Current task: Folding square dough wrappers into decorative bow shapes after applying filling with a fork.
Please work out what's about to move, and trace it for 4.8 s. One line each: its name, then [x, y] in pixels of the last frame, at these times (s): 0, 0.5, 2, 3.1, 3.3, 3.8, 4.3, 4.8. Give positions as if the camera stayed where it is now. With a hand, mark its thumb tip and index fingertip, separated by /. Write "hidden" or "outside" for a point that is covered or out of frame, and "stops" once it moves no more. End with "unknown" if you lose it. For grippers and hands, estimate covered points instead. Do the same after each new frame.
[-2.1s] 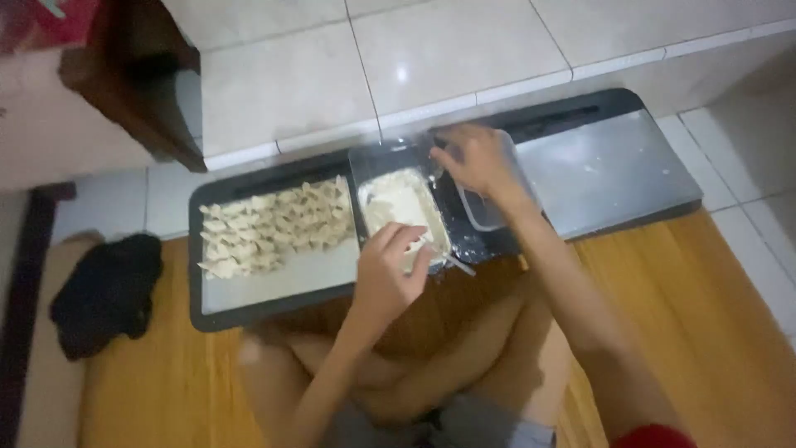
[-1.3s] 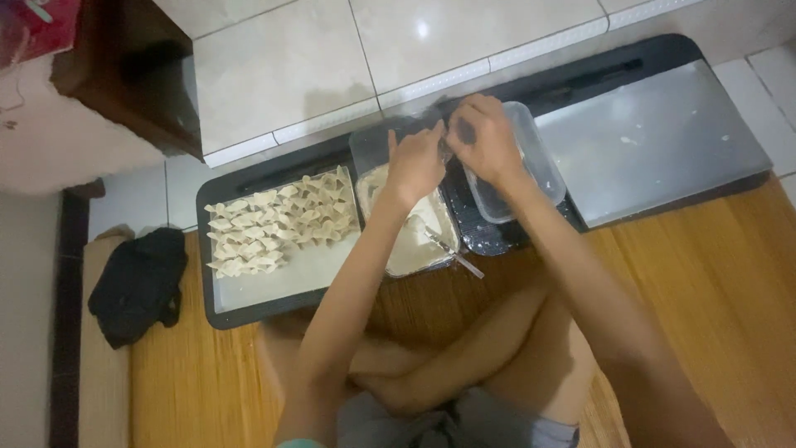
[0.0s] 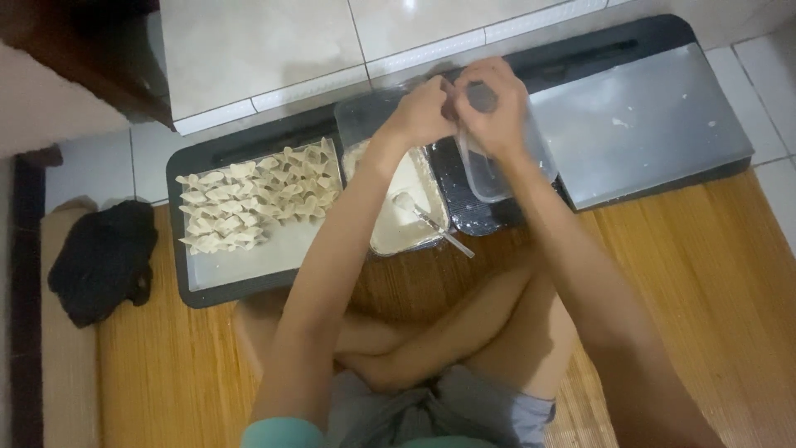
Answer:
metal fork: [438, 228] [438, 228] [438, 228] [438, 228] [438, 228] [425, 211] [422, 183] [441, 169]
square dough wrapper: hidden hidden [396, 112] [330, 243] [329, 248] [333, 248] [337, 249] [341, 246]
left hand: [454, 125]/[449, 100] [458, 123]/[452, 113] [360, 81]/[386, 97] [307, 246]/[326, 230] [310, 244]/[321, 225] [317, 250]/[323, 225] [318, 248]/[324, 223] [324, 252]/[326, 225]
right hand: [454, 95]/[459, 88] [456, 96]/[460, 88] [439, 114]/[435, 101] [501, 163]/[483, 172] [454, 266]/[451, 209] [427, 219]/[422, 212] [432, 173]/[433, 181] [476, 142]/[463, 146]

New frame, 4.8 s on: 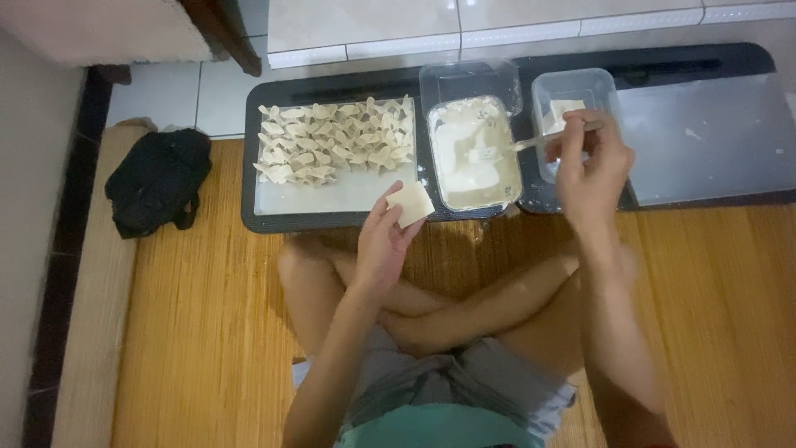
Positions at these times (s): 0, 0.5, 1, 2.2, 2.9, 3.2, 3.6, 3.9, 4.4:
metal fork: [535, 141] [576, 117] [603, 94] [532, 157] [514, 172] [507, 185] [517, 165] [531, 145] [517, 157]
square dough wrapper: [410, 203] [428, 188] [434, 183] [426, 185] [428, 186] [428, 185] [427, 182] [425, 183] [414, 194]
left hand: [396, 204]/[397, 181] [416, 196]/[422, 168] [438, 203]/[432, 167] [402, 188]/[415, 166] [405, 188]/[419, 164] [405, 183]/[416, 161] [405, 189]/[416, 163] [404, 187]/[412, 162] [391, 197]/[401, 172]
right hand: [578, 120]/[562, 123] [636, 98]/[627, 95] [686, 78]/[673, 74] [591, 146]/[583, 146] [574, 174]/[563, 174] [567, 176]/[552, 177] [586, 167]/[573, 166] [628, 154]/[611, 153] [572, 154]/[561, 155]

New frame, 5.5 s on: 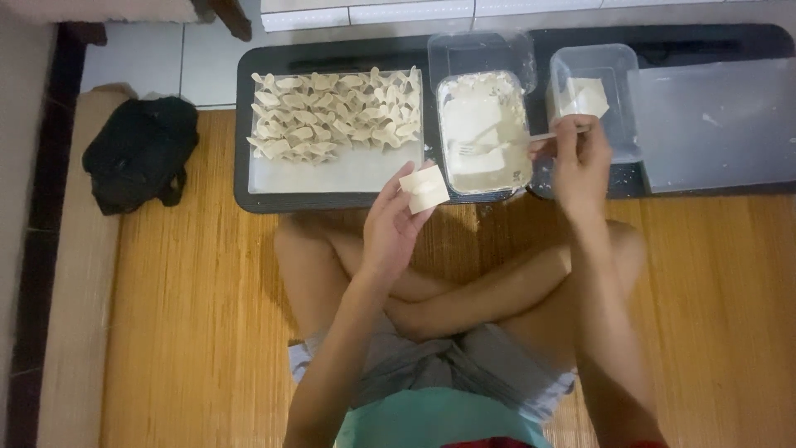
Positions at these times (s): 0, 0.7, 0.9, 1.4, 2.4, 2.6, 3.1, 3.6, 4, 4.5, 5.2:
metal fork: [525, 139] [575, 113] [604, 97] [542, 146] [548, 151] [541, 157] [516, 172] [542, 156] [561, 152] [561, 165] [572, 161]
square dough wrapper: [425, 188] [430, 178] [437, 175] [444, 174] [439, 172] [440, 173] [438, 174] [433, 170] [437, 171] [444, 178] [442, 180]
left hand: [406, 191]/[410, 161] [412, 188]/[416, 154] [416, 183]/[422, 152] [423, 174]/[433, 147] [415, 175]/[427, 148] [416, 175]/[428, 147] [415, 177]/[428, 147] [410, 180]/[417, 148] [413, 177]/[420, 149] [422, 181]/[429, 152] [421, 184]/[428, 153]
right hand: [566, 120]/[554, 127] [645, 104]/[634, 108] [688, 91]/[677, 87] [604, 119]/[589, 118] [632, 145]/[611, 147] [617, 154]/[595, 161] [583, 176]/[571, 171] [613, 163]/[605, 157] [641, 160]/[624, 155] [647, 180]/[629, 168] [667, 178]/[652, 171]

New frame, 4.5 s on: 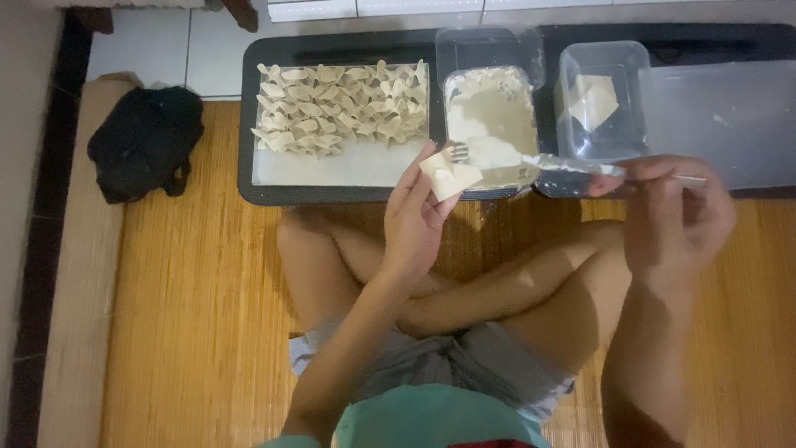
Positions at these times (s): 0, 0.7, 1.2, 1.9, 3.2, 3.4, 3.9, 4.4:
metal fork: [572, 165] [584, 162] [592, 157] [551, 132] [514, 164] stops
square dough wrapper: [449, 174] [447, 176] [445, 178] [439, 174] [457, 196] [459, 202] [453, 217] [461, 242]
left hand: [427, 177]/[434, 147] [425, 180]/[433, 148] [420, 183]/[430, 149] [413, 189]/[421, 148] [449, 223]/[428, 191] [454, 224]/[420, 180] [465, 238]/[424, 181] [469, 246]/[442, 204]
right hand: [661, 182]/[642, 169] [682, 181]/[667, 173] [699, 181]/[686, 166] [608, 159]/[599, 153] [484, 187]/[483, 176] [484, 191]/[484, 182] [482, 205]/[477, 198] [486, 223]/[481, 221]

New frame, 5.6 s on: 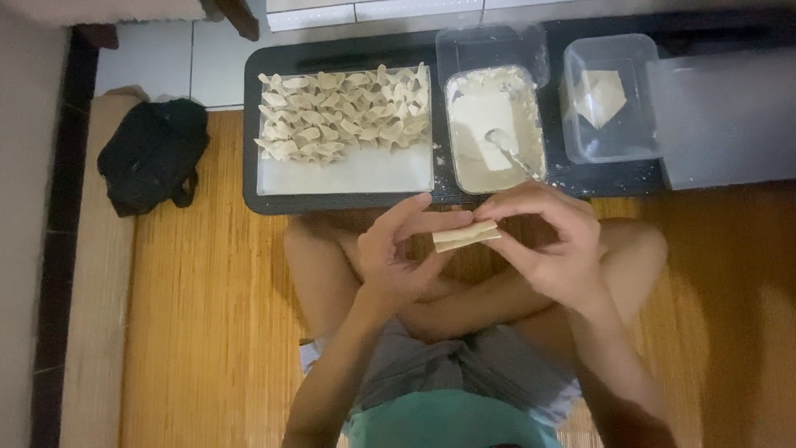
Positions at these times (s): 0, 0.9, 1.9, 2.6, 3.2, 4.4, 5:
square dough wrapper: [466, 235] [453, 224] [458, 216] [456, 210] [459, 214] [474, 225] [487, 227]
left hand: [457, 233]/[424, 189] [463, 226]/[424, 184] [470, 219]/[432, 176] [463, 216]/[433, 176] [468, 217]/[432, 179] [469, 227]/[440, 185] [474, 238]/[465, 204]
right hand: [480, 230]/[487, 216] [474, 222]/[487, 203] [485, 214]/[479, 200] [484, 209]/[481, 200] [490, 212]/[486, 201] [489, 231]/[485, 214] [489, 230]/[497, 224]

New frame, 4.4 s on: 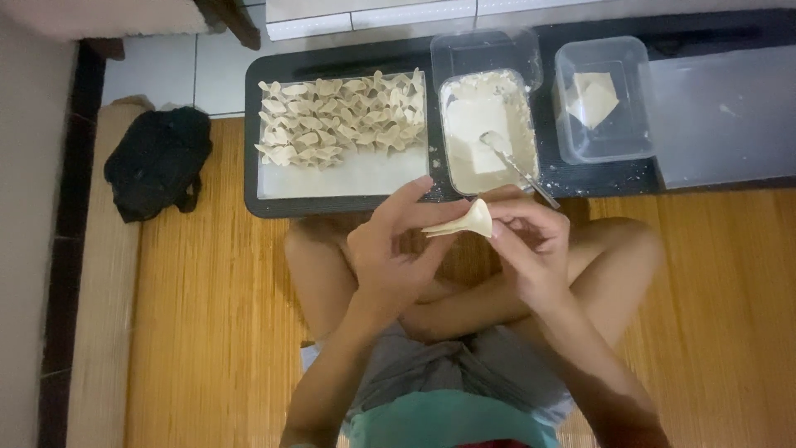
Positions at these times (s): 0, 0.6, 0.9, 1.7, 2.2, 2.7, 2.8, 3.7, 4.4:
square dough wrapper: [468, 223] [481, 224] [483, 223] [492, 238] [491, 232] [501, 247] [501, 248] [511, 209] [514, 205]
left hand: [463, 225]/[432, 183] [467, 235]/[457, 201] [471, 234]/[446, 198] [488, 239]/[464, 198] [482, 243]/[452, 201] [494, 243]/[474, 202] [492, 244]/[468, 206] [476, 237]/[460, 223] [503, 270]/[493, 223]
right hand: [484, 230]/[479, 213] [484, 228]/[491, 222] [487, 226]/[494, 225] [488, 241]/[500, 227] [492, 237]/[505, 238] [499, 244]/[511, 243] [499, 246]/[511, 245] [503, 214]/[529, 211] [507, 214]/[531, 211]

